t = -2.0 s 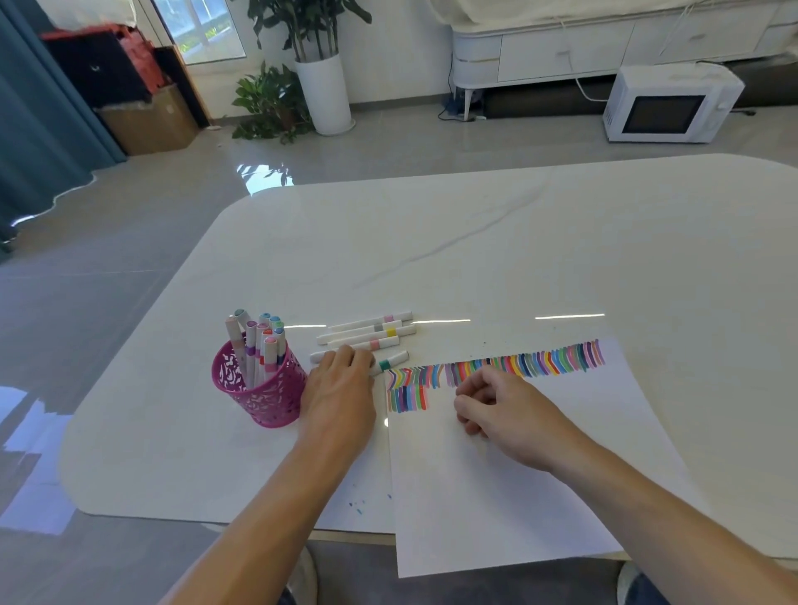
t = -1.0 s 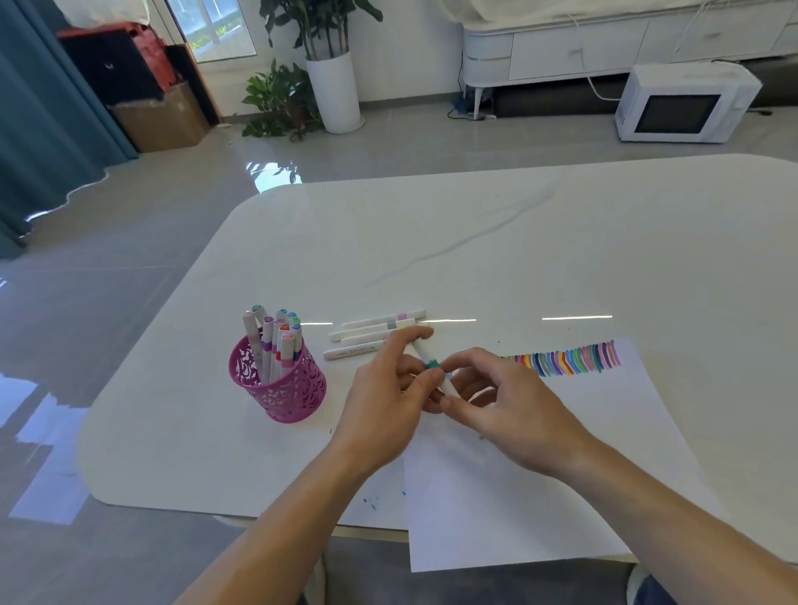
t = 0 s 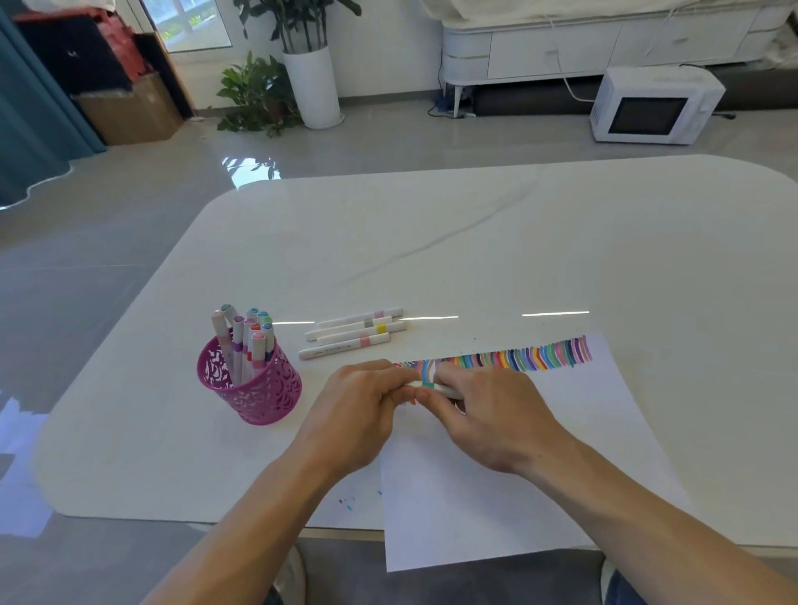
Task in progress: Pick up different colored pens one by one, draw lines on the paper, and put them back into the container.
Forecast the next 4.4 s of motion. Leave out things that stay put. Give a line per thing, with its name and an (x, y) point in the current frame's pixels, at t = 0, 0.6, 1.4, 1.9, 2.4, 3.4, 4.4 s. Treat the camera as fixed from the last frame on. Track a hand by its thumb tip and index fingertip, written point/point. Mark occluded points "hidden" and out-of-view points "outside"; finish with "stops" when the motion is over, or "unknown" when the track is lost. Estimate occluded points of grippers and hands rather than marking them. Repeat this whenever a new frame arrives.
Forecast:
white marker with teal band: (439, 389) (458, 374) (449, 370) (465, 384) (462, 385) (470, 377) (465, 345)
left hand: (407, 382)/(426, 375) (396, 368)/(410, 357) (414, 426)/(427, 412) (416, 428)/(429, 412) (417, 426)/(429, 410) (413, 422)/(425, 404) (403, 369)/(415, 353)
right hand: (414, 387)/(451, 405) (430, 362)/(470, 398) (436, 372)/(433, 365) (437, 377)/(446, 378) (438, 382)/(452, 383) (446, 375)/(456, 379) (461, 334)/(460, 342)

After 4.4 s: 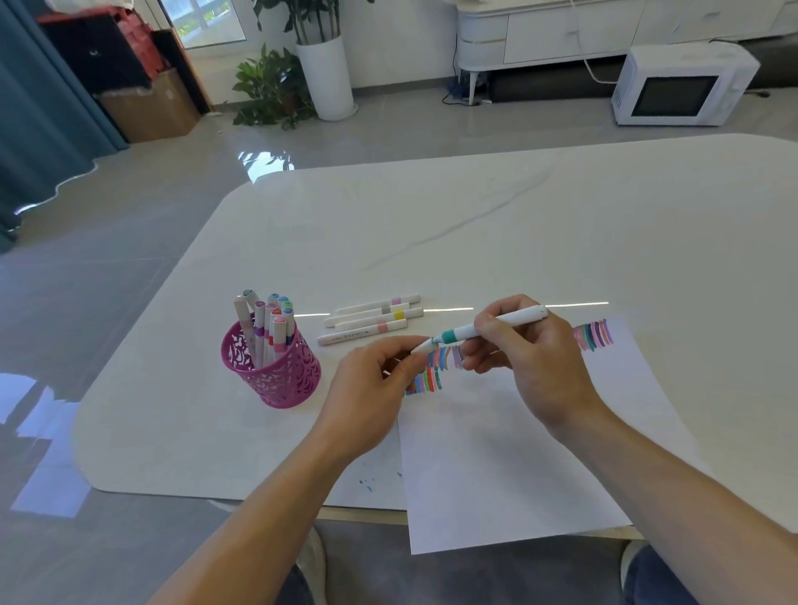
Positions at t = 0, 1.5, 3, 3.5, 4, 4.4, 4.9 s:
white marker with teal band: (484, 328) (439, 331) hidden hidden (280, 335) stops
white marker with salmon pink band: (363, 332) (363, 332) (363, 332) (363, 332) (376, 331) (378, 356) (413, 320)
left hand: (421, 352)/(434, 337) (406, 339)/(410, 327) (286, 318)/(280, 308) (330, 323)/(331, 308) (369, 350)/(375, 318) (366, 355)/(372, 341) (398, 333)/(409, 302)
right hand: (480, 317)/(479, 325) (469, 326)/(464, 330) (476, 365)/(468, 362) (477, 362)/(469, 360) (494, 355)/(486, 352) (492, 358)/(485, 355) (485, 356)/(479, 357)

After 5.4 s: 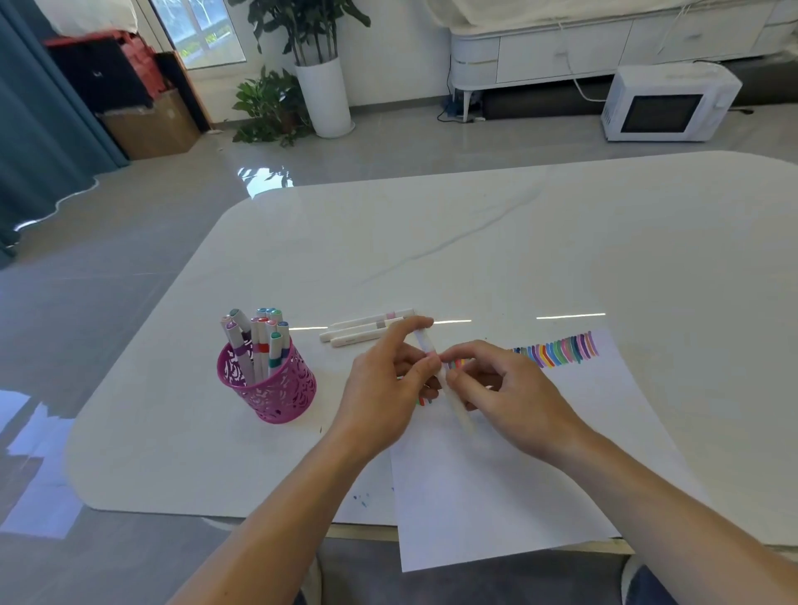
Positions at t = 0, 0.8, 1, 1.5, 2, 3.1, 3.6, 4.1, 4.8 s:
white marker with salmon pink band: (446, 378) (454, 388) (454, 388) (469, 356) (454, 384) (476, 384) (480, 384) (494, 357) (483, 333)
left hand: (437, 356)/(436, 321) (417, 382)/(436, 393) (412, 382)/(437, 389) (424, 388)/(435, 374) (429, 424)/(443, 410) (425, 428)/(439, 412) (425, 429)/(439, 412) (420, 395)/(430, 377) (395, 352)/(415, 341)
right hand: (446, 369)/(438, 360) (434, 387)/(479, 407) (435, 385)/(471, 406) (467, 349)/(463, 368) (460, 380)/(442, 354) (442, 384)/(463, 384) (445, 390)/(470, 388) (459, 355)/(463, 358) (470, 321)/(469, 335)

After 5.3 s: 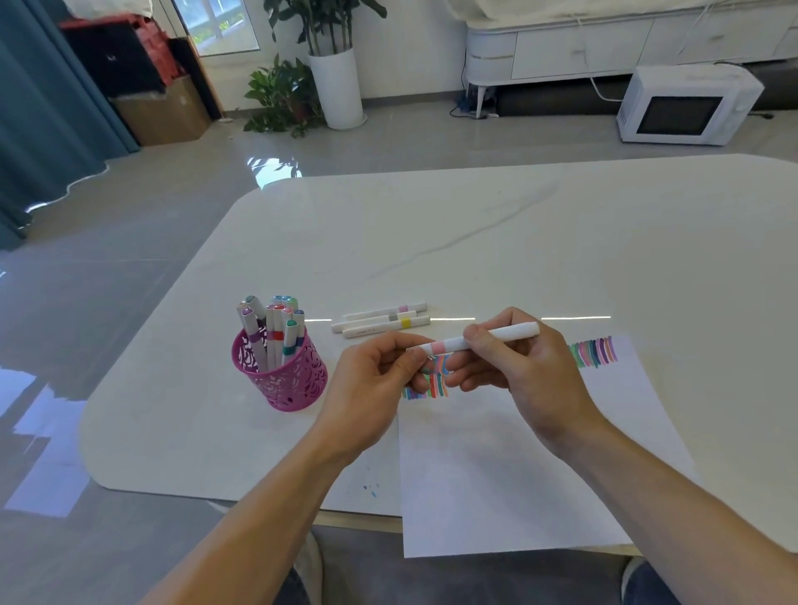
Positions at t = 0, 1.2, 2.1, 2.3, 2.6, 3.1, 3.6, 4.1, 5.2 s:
white marker with salmon pink band: (476, 339) (263, 323) hidden hidden hidden (283, 334) stops
white marker with yellow band: (387, 327) (387, 327) (387, 327) (387, 327) (387, 327) (400, 326) (396, 335) (461, 370) (468, 383)
left hand: (419, 350)/(436, 346) (235, 279)/(253, 259) (285, 321)/(290, 310) (283, 313)/(286, 301) (346, 322)/(360, 307) (377, 346)/(381, 317) (379, 344)/(379, 345) (468, 374)/(459, 362) (432, 373)/(437, 391)
right hand: (471, 326)/(475, 341) (462, 363)/(469, 370) (475, 376)/(478, 377) (478, 376)/(480, 377) (488, 372)/(488, 372) (496, 377)/(496, 376) (489, 376)/(490, 380) (455, 351)/(450, 371) (453, 383)/(481, 399)

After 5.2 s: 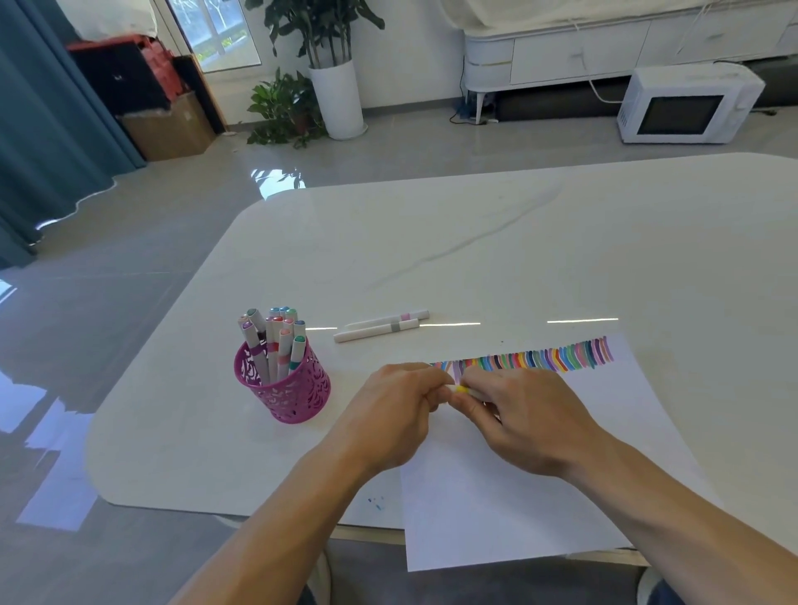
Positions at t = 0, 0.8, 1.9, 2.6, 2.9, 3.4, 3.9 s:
white marker with yellow band: (470, 392) (475, 364) (490, 388) (488, 390) (492, 391) (513, 368) (517, 338)
left hand: (435, 383)/(440, 401) (434, 377)/(446, 376) (439, 433)/(454, 416) (439, 435)/(453, 418) (439, 435)/(452, 417) (439, 418)/(449, 402) (426, 363)/(439, 360)
right hand: (455, 393)/(484, 408) (474, 362)/(494, 397) (468, 381)/(471, 371) (463, 389)/(484, 391) (465, 391)/(488, 395) (481, 364)/(487, 363) (504, 333)/(503, 340)

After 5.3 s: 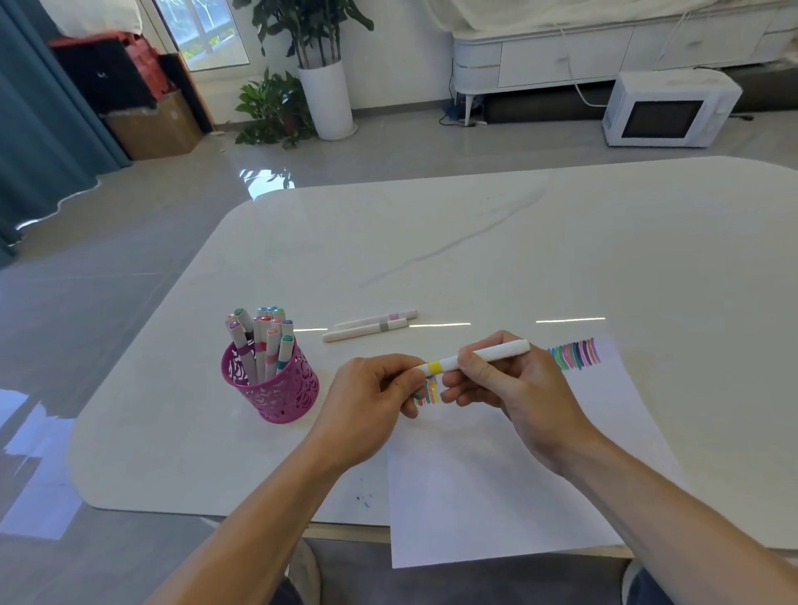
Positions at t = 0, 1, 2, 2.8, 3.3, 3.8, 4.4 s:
white marker with yellow band: (471, 358) (298, 307) hidden (275, 347) stops
white marker with gray band: (365, 331) (365, 331) (365, 331) (365, 331) (378, 336) (382, 350) (426, 353)
left hand: (418, 370)/(432, 374) (297, 304)/(302, 275) (298, 321)/(289, 315) (367, 352)/(359, 317) (362, 356)/(363, 326) (369, 349)/(365, 352) (438, 360)/(425, 310)
right hand: (462, 356)/(462, 362) (481, 357)/(476, 371) (476, 359)/(473, 372) (479, 366)/(476, 375) (479, 373)/(476, 378) (479, 375)/(474, 379) (442, 371)/(429, 362)

